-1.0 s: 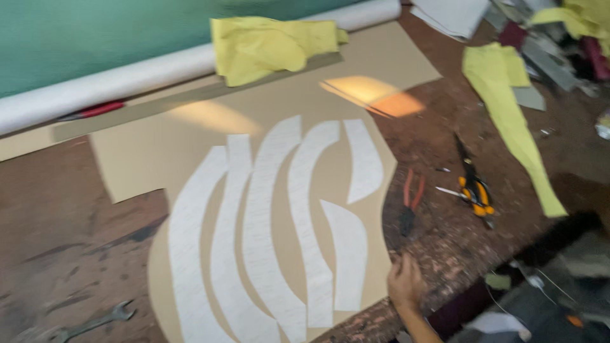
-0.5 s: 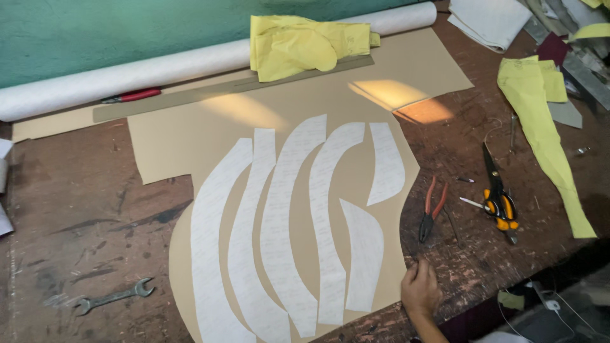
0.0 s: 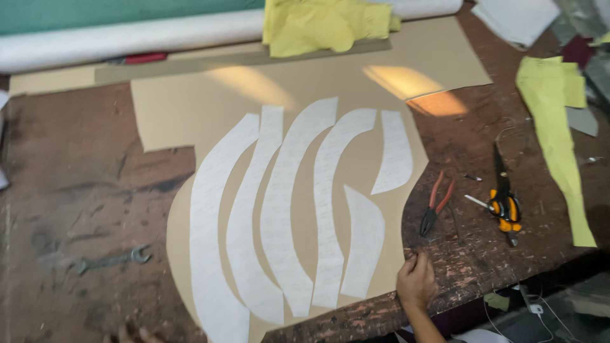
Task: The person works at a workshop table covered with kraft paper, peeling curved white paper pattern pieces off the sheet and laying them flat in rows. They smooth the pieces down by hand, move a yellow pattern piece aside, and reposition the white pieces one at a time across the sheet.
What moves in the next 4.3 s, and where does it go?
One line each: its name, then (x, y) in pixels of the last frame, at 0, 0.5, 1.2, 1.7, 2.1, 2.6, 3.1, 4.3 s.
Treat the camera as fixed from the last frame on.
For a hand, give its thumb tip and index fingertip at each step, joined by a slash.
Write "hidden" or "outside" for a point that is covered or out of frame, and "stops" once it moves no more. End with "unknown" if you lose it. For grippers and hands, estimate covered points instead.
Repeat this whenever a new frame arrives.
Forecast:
red-handled pliers: (435, 206) (435, 206) (435, 206) (435, 206) (435, 206) (435, 216) (215, 309) (209, 320)
open-ended steel wrench: (111, 260) (111, 260) (111, 260) (111, 260) (111, 260) (111, 260) (111, 260) (157, 239)
left hand: (145, 319)/(126, 318) (147, 331)/(130, 323) (152, 327)/(135, 319) (149, 341)/(136, 333) (144, 338)/(132, 328) (211, 319)/(198, 290) (222, 328)/(203, 290) (162, 242)/(159, 234)
right hand: (413, 258)/(418, 248) (416, 257)/(421, 249) (417, 254)/(422, 248) (419, 255)/(424, 248) (424, 215)/(453, 218) (433, 205)/(436, 208) (233, 328)/(247, 308) (264, 340)/(269, 326)

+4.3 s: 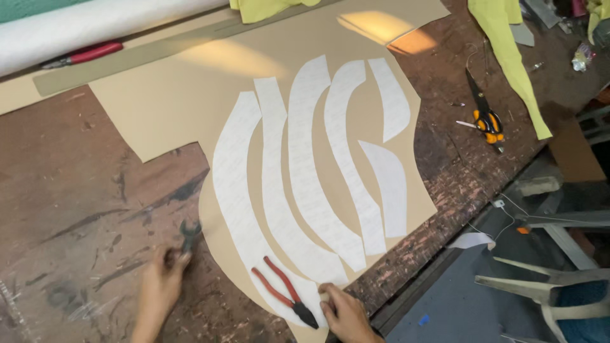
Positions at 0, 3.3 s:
left hand: (186, 253)/(177, 246) (310, 338)/(277, 309)
right hand: (323, 304)/(321, 290) (488, 157)/(491, 164)

